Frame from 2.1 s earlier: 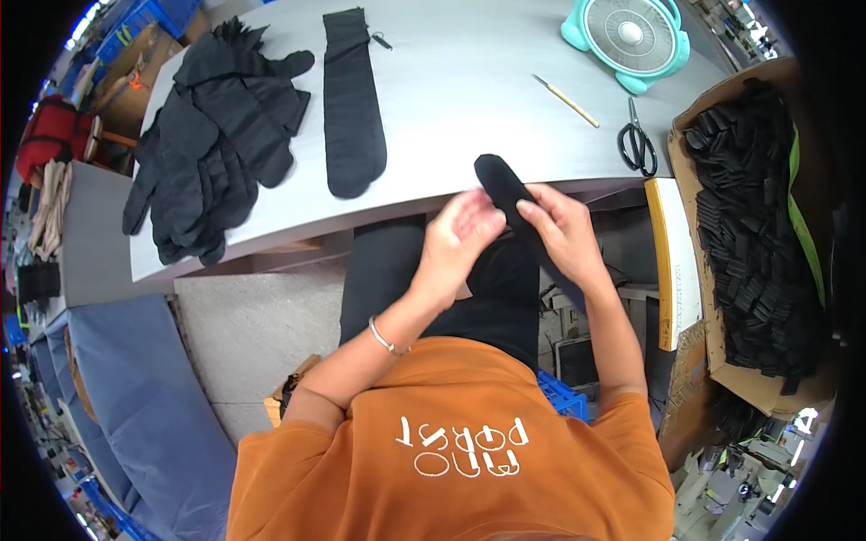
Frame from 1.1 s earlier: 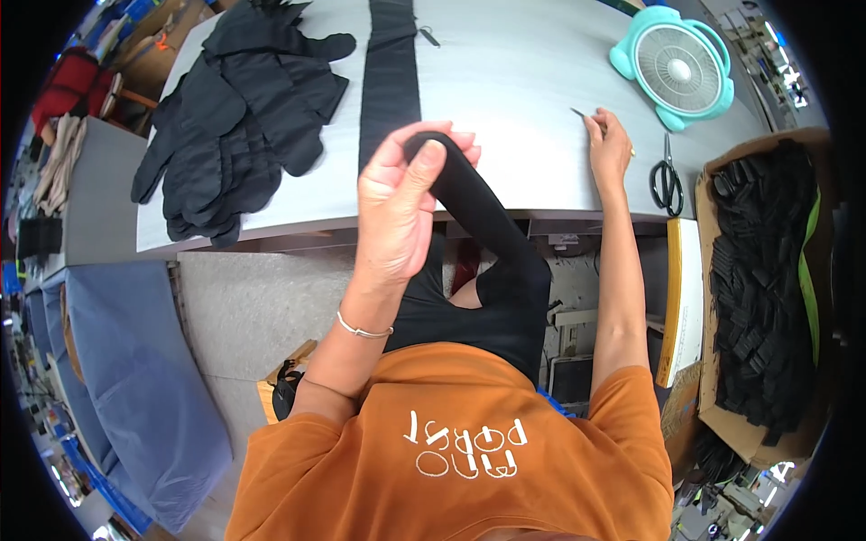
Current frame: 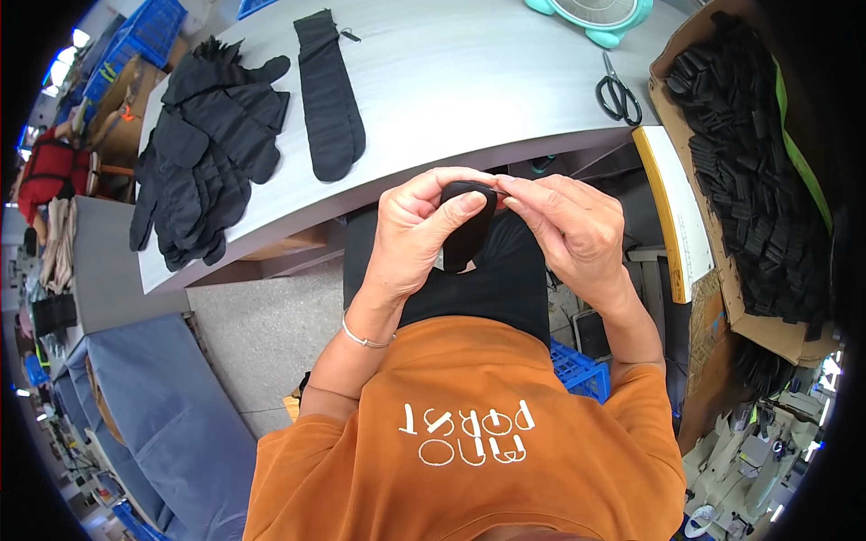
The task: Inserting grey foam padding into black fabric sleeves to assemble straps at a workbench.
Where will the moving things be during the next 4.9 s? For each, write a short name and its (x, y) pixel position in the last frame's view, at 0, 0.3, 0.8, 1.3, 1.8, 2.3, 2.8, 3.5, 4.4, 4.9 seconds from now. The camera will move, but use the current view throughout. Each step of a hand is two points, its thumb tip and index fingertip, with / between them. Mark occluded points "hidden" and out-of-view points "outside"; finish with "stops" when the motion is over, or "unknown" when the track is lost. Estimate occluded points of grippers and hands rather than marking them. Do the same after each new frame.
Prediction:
padded black strap: (464, 237) (461, 231) (478, 242) (482, 221) (460, 235) (468, 240) (482, 225) (523, 214) (641, 251) (630, 245)
wooden-handled pick tool: (506, 193) (557, 216) (507, 206) (535, 222) (523, 186) (527, 212) (561, 229) hidden (667, 290) (648, 289)
left hand: (478, 196)/(488, 179) (479, 201)/(489, 185) (489, 217)/(497, 207) (461, 177)/(492, 154) (491, 202)/(499, 186) (491, 206)/(502, 192) (498, 209)/(500, 190) (484, 139)/(481, 115) (580, 326)/(582, 325) (569, 294)/(572, 287)
right hand: (516, 202)/(508, 179) (521, 209)/(510, 188) (506, 217)/(507, 197) (500, 205)/(504, 195) (541, 205)/(534, 179) (529, 218)/(523, 197) (521, 211)/(517, 198) (554, 275)/(560, 268) (641, 263)/(637, 261) (622, 263)/(619, 263)

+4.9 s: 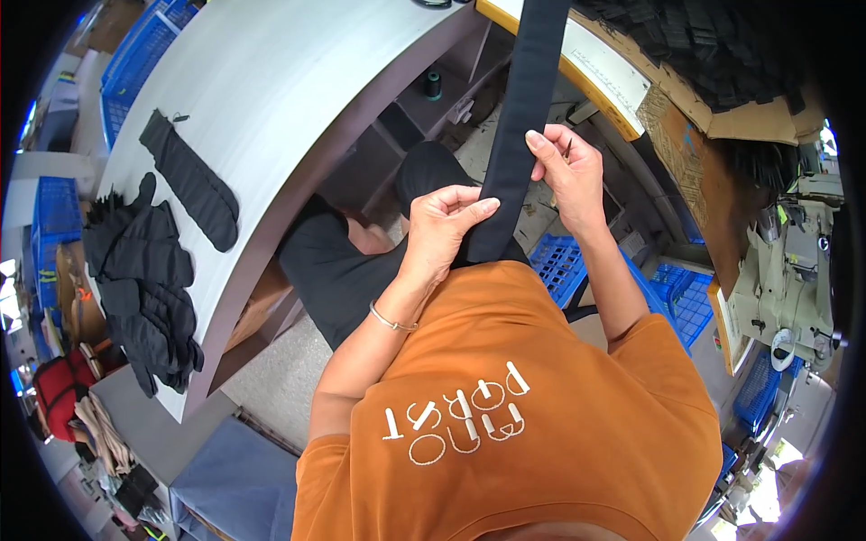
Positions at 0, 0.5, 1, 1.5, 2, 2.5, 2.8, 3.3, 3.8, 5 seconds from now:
padded black strap: (525, 115) (536, 116) (607, 260) hidden hidden hidden hidden hidden hidden hidden
wooden-handled pick tool: (568, 147) hidden hidden hidden (349, 50) (339, 51) stops
grey foam strip: hidden hidden hidden hidden hidden hidden outside (269, 147) (361, 127) (308, 161)
black fabric sleeve: (192, 180) (192, 180) (192, 180) (192, 180) (192, 180) (220, 123) (214, 128) (212, 137) (212, 137) (239, 128)
left hand: (492, 203)/(494, 193) (527, 238)/(519, 240) (321, 164)/(323, 154) (228, 234)/(221, 233) (224, 168)/(225, 164) (275, 155)/(285, 158) (290, 149)/(286, 146) (294, 143)/(292, 131) (392, 143)/(403, 135) (277, 166)/(283, 153)
right hand: (527, 138)/(527, 139) (531, 177)/(533, 172) (594, 293)/(599, 290) (526, 191)/(524, 184) (315, 77)/(308, 65) outside outside (415, 221)/(388, 215) (361, 103)/(357, 63) (299, 158)/(292, 129)

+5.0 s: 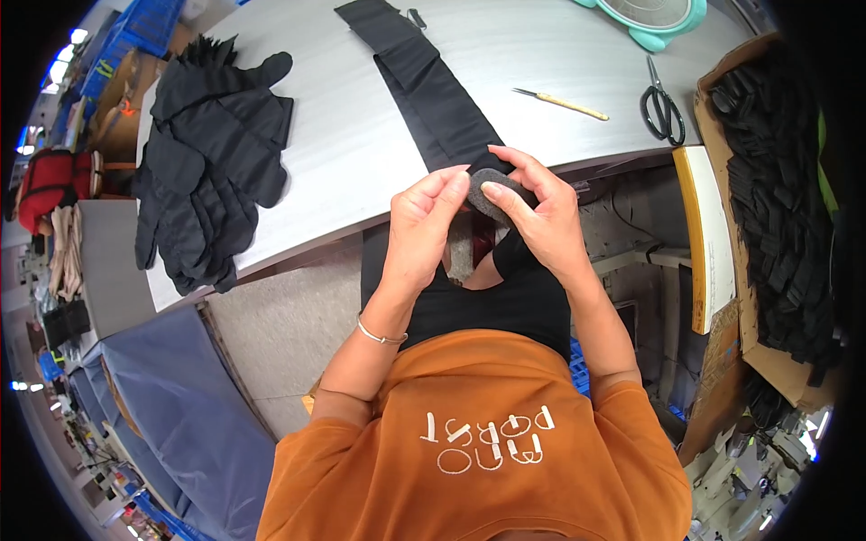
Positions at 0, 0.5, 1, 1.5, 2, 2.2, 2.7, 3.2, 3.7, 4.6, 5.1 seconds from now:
grey foam strip: (492, 197) (491, 201) (493, 201) (506, 225) (506, 239) (506, 240) (510, 246) (508, 242) (533, 229) (533, 235) (536, 254)
black fabric sleeve: (436, 97) (434, 92) (439, 96) (443, 108) (443, 112) (445, 110) (446, 114) (449, 115) (456, 121) (459, 122) (463, 141)
left hand: (467, 182)/(473, 168) (467, 199)/(472, 183) (466, 198)/(472, 180) (480, 216)/(490, 214) (485, 222)/(489, 224) (485, 226)/(487, 229) (486, 230)/(488, 233) (486, 221)/(482, 222) (504, 208)/(499, 205) (515, 229)/(511, 230) (518, 229)/(518, 235)
right hand: (489, 189)/(495, 151) (486, 188)/(495, 151) (486, 200)/(492, 189) (495, 222)/(508, 197) (493, 234)/(504, 230) (494, 237)/(505, 232) (500, 241)/(513, 239) (496, 235)/(511, 232) (525, 218)/(539, 213) (531, 212)/(540, 209) (542, 224)/(548, 224)

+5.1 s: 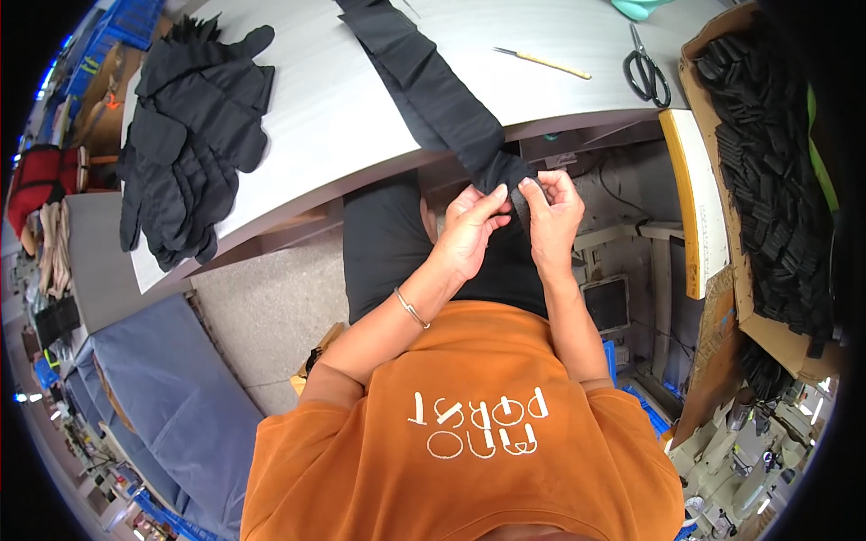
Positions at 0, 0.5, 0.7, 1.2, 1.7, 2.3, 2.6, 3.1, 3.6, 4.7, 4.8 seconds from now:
grey foam strip: (521, 210) hidden hidden hidden hidden (564, 261) (554, 262) (550, 243) (538, 252) (530, 235) (526, 234)
black fabric sleeve: (442, 100) (446, 106) (450, 103) (454, 91) (454, 85) (454, 94) (447, 82) (433, 63) (433, 69) (457, 75) (456, 72)
left hand: (501, 185)/(501, 191) (527, 186)/(538, 196) (532, 193)/(539, 199) (520, 152)/(544, 168) (519, 153)/(538, 167) (520, 157)/(531, 162) (494, 135)/(504, 141) (464, 91)/(475, 102) (464, 99)/(472, 110) (477, 125)/(489, 141) (469, 111)/(485, 129)
right hand: (526, 179)/(532, 180) (526, 197)/(550, 176) (523, 194)/(530, 188) (528, 173)/(540, 161) (520, 169)/(529, 164) (514, 196)/(515, 173) (497, 194)/(498, 185) (495, 177)/(498, 146) (483, 176)/(480, 148) (475, 172)/(479, 174) (474, 166)/(478, 160)

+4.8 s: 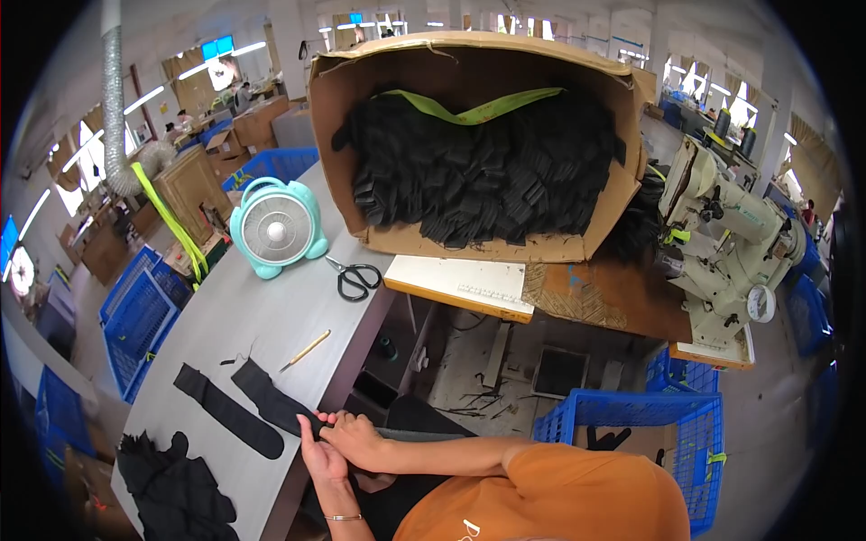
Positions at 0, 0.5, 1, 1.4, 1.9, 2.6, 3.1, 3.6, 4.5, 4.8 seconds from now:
grey foam strip: (403, 436) (406, 438) (401, 435) (417, 431) (410, 425) (359, 426) (354, 430) (370, 431) (357, 429) (375, 446)
left hand: (298, 416)/(315, 416) (298, 418)/(313, 414) (302, 417)/(319, 414) (313, 412)/(329, 409) (315, 411)/(337, 410) (310, 413)/(333, 408) (301, 414)/(319, 411) (312, 408)/(331, 407) (312, 405)/(327, 402) (311, 414)/(322, 407)
right hand: (336, 435)/(335, 431) (342, 439)/(341, 433) (346, 433)/(329, 420) (351, 436)/(350, 431) (350, 431)/(346, 426) (367, 441)/(346, 428) (370, 446)/(343, 434) (380, 442)/(357, 426) (359, 438)/(335, 415) (325, 404)/(318, 400)

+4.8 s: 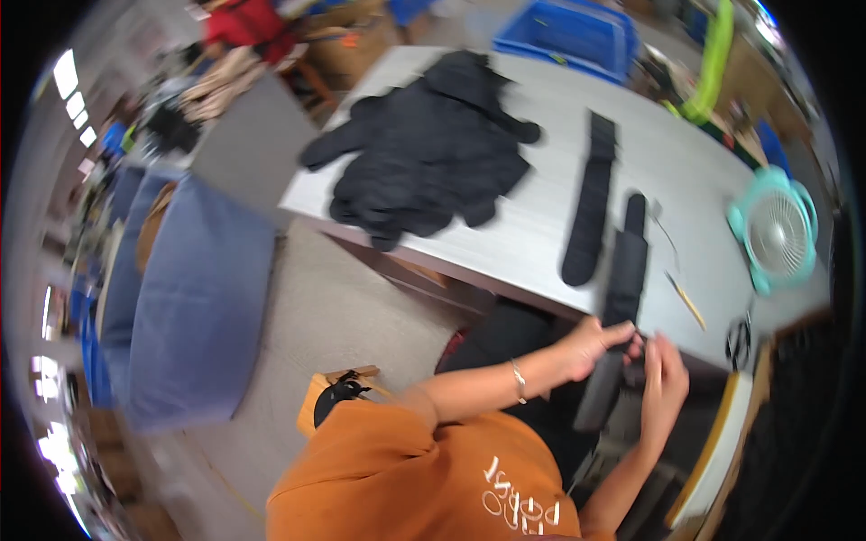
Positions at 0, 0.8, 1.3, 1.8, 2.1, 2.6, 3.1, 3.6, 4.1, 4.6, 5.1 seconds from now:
grey foam strip: (598, 399) (581, 399) (571, 407) (571, 407) (565, 418) (568, 412) (565, 426) (573, 414) (571, 404) hidden hidden
black fabric sleeve: (626, 281) (615, 294) (611, 311) (608, 304) (607, 314) (608, 312) (607, 323) (609, 312) (606, 313) (601, 316) (584, 325)
left hand: (631, 323)/(635, 330) (623, 335)/(620, 342) (591, 334)/(614, 362) (612, 323)/(623, 347) (606, 376)/(606, 381) (588, 314)/(619, 349) (604, 383)/(602, 395) (613, 339)/(619, 356) (597, 338)/(614, 365) (586, 393)/(589, 400) (544, 430)/(549, 428)
right hand: (649, 347)/(648, 331) (623, 231)/(626, 249) (630, 229)/(628, 245) (626, 228)/(628, 237) (627, 223)/(629, 234) (628, 223)/(629, 231) (624, 221)/(630, 234) (625, 216)/(631, 227) (627, 200)/(632, 213) (630, 201)/(634, 213) (629, 196)/(634, 206)

